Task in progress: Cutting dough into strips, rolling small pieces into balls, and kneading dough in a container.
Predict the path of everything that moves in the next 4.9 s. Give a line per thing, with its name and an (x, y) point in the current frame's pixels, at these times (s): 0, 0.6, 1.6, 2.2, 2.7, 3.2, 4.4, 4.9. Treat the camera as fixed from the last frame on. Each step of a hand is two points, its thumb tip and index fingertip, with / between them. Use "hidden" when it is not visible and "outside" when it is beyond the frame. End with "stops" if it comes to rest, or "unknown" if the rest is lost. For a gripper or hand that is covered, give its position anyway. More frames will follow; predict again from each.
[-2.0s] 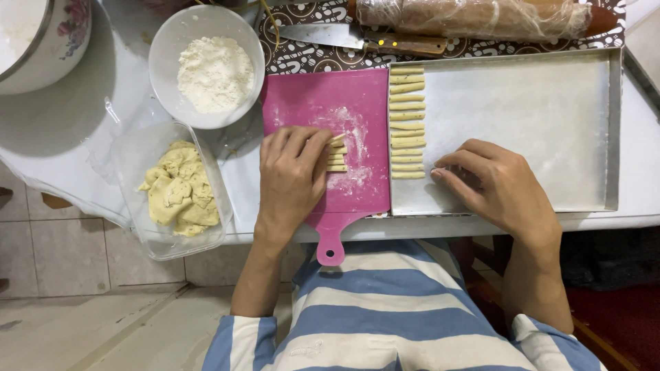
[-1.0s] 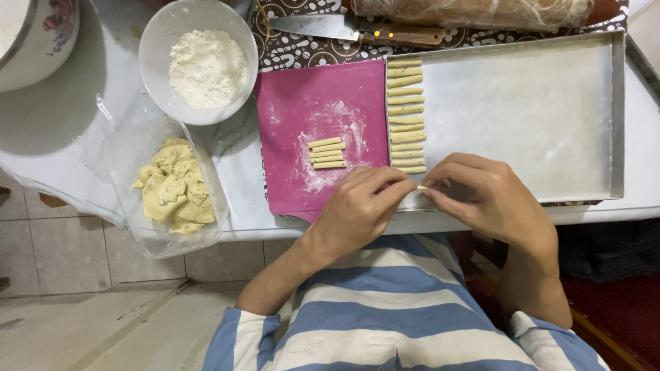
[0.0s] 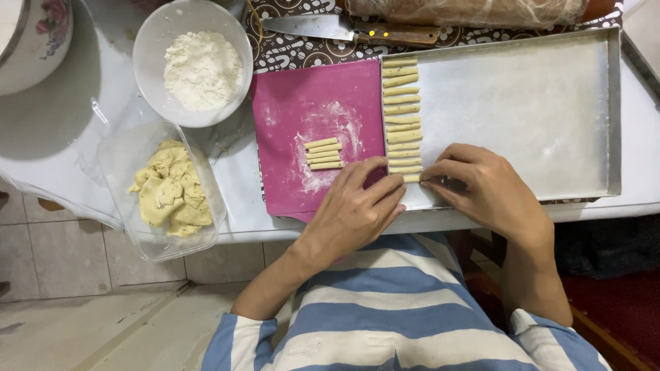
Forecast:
dough stick: (321, 142) (321, 142) (321, 142) (319, 145) (324, 144) (404, 187) (410, 193) (409, 191)
left hand: (404, 203)/(402, 188) (405, 202)/(395, 186) (364, 184)/(359, 164) (315, 152)/(312, 142) (318, 150)/(318, 138) (388, 188)/(399, 181) (401, 205)/(393, 203) (402, 208)/(399, 193)
right hand: (425, 183)/(423, 178) (421, 180)/(423, 176) (438, 185)/(440, 182) (430, 185)/(430, 180) (429, 181)/(428, 175) (411, 200)/(403, 172) (429, 199)/(429, 190) (420, 196)/(427, 192)

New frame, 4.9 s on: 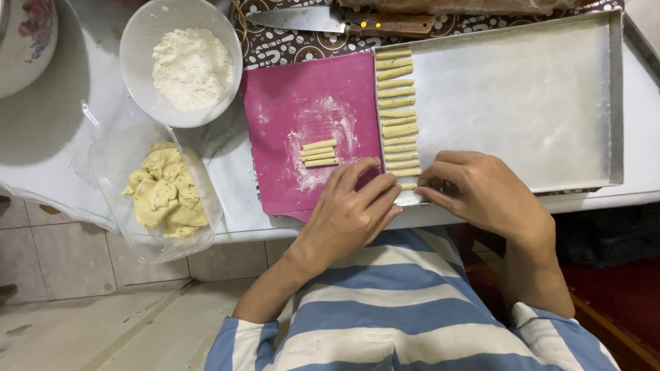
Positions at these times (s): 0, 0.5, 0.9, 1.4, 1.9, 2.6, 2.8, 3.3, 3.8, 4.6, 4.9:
dough stick: (319, 144) (319, 144) (319, 144) (319, 144) (319, 144) (319, 144) (319, 144) (319, 144) (322, 145) (415, 188) (415, 187)
left hand: (400, 204)/(396, 189) (403, 205)/(396, 191) (402, 203)/(395, 190) (403, 203)/(397, 186) (401, 202)/(393, 190) (396, 196)/(391, 181) (392, 196)/(388, 175) (323, 155)/(317, 125) (313, 155)/(313, 146) (403, 191)/(415, 180) (396, 188)/(403, 183)
right hand: (418, 192)/(425, 186) (421, 190)/(426, 185) (422, 186)/(427, 181) (424, 184)/(429, 180) (432, 182)/(434, 177) (421, 186)/(425, 181) (420, 187)/(425, 181) (440, 178)/(443, 176) (432, 178)/(436, 178) (408, 204)/(397, 174) (418, 201)/(413, 186)

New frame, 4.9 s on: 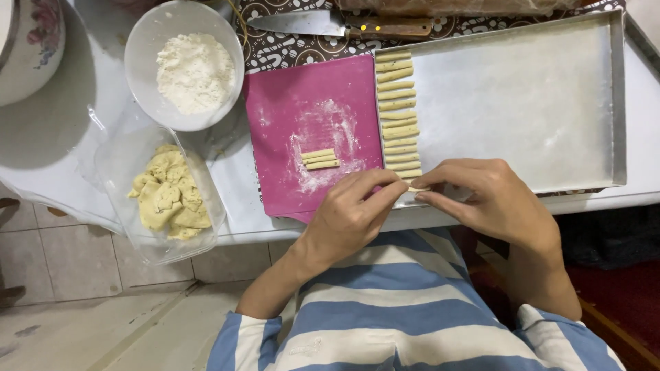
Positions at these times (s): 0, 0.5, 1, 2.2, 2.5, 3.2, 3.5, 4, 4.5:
left hand: (396, 190)/(403, 185) (401, 200)/(411, 200) (404, 205)/(411, 204) (409, 230)/(400, 193) (406, 226)/(402, 199) (404, 221)/(403, 193) (404, 223)/(403, 192) (397, 218)/(395, 194) (386, 212)/(383, 177)
right hand: (418, 202)/(414, 188) (421, 209)/(414, 186) (418, 214)/(412, 194) (425, 201)/(427, 193) stops

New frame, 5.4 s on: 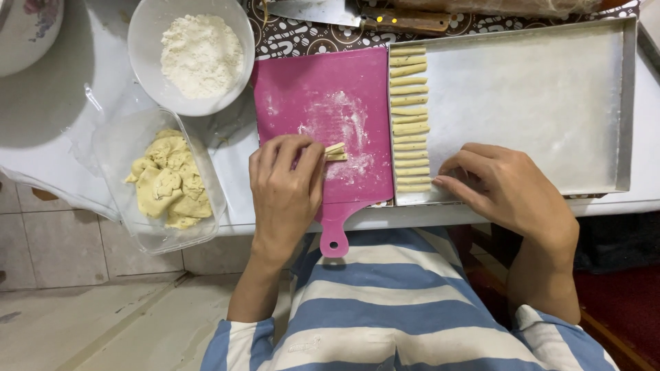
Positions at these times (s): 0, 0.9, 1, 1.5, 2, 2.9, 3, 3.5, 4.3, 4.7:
dough stick: (332, 148) (425, 194) (426, 194) (428, 197) (427, 228) stops
dough stick: (333, 153) (333, 153) (333, 153) (333, 153) (333, 153) (332, 152) (331, 149) (324, 144) (452, 75) (431, 68)
metal baking tray: (511, 113) (511, 113) (511, 113) (511, 113) (511, 113) (511, 113) (512, 124) (500, 137) (489, 137) (489, 137)
left hand: (325, 155)/(322, 148) (394, 192)/(408, 196) (398, 196)/(406, 197) (408, 213)/(402, 198) (396, 207)/(397, 174) (328, 161)/(328, 149) (327, 159)/(328, 143) (313, 150)/(327, 138) (442, 76)/(448, 70) (417, 72)/(428, 63)
right hand: (438, 183)/(445, 178) (427, 205)/(428, 198) (431, 203)/(433, 196) (436, 201)/(439, 194) (437, 209)/(438, 205) (431, 212)/(432, 211) (430, 212)/(432, 211) (417, 218)/(415, 219) (448, 112)/(455, 53) (444, 78)/(441, 67)

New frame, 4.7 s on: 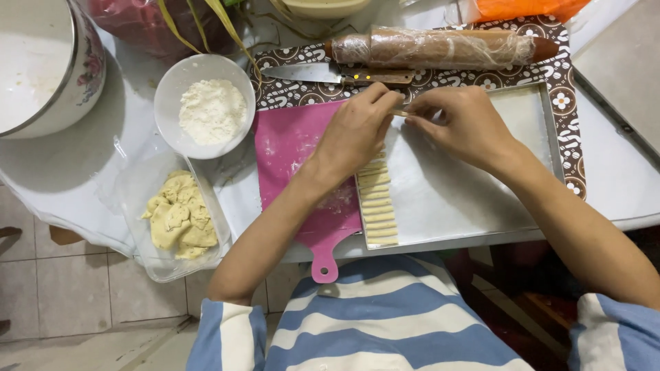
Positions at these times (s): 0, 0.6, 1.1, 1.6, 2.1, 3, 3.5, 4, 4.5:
dough stick: (323, 189) (323, 189) (323, 189) (323, 189) (323, 189) (323, 189) (332, 185) (400, 120) (395, 125)
left hand: (391, 117)/(398, 109) (375, 118)/(380, 113) (382, 112)/(381, 108) (380, 116)/(380, 104) (381, 117)/(381, 101) (336, 157)/(334, 143) (326, 187)/(332, 185) (395, 121)/(399, 108) (387, 126)/(393, 116)
right hand: (412, 121)/(408, 112) (407, 118)/(407, 112) (407, 112)/(407, 104) (407, 108)/(408, 100) (406, 110)/(408, 100) (418, 92)/(415, 90) (414, 91)/(413, 86) (404, 118)/(397, 106) (410, 126)/(408, 119)

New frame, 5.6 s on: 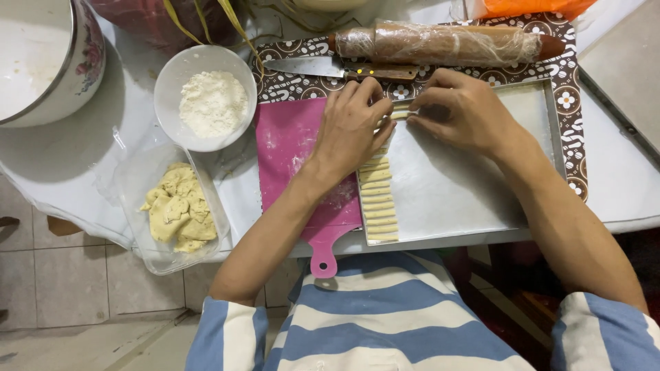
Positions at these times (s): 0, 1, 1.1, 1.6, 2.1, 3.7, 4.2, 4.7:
metal baking tray: (460, 164) (460, 164) (460, 164) (460, 164) (475, 165) hidden hidden (636, 74)
left hand: (391, 121)/(383, 112) (386, 114)/(382, 116) (388, 115)/(383, 108) (361, 178)/(355, 158) (378, 198)/(372, 174) (130, 235)/(111, 231) (139, 228)/(150, 214) (164, 237)/(146, 212)
right hand: (409, 121)/(413, 109) (417, 115)/(417, 108) (425, 114)/(424, 105) (554, 137)/(572, 129) (582, 142)/(587, 141) unknown

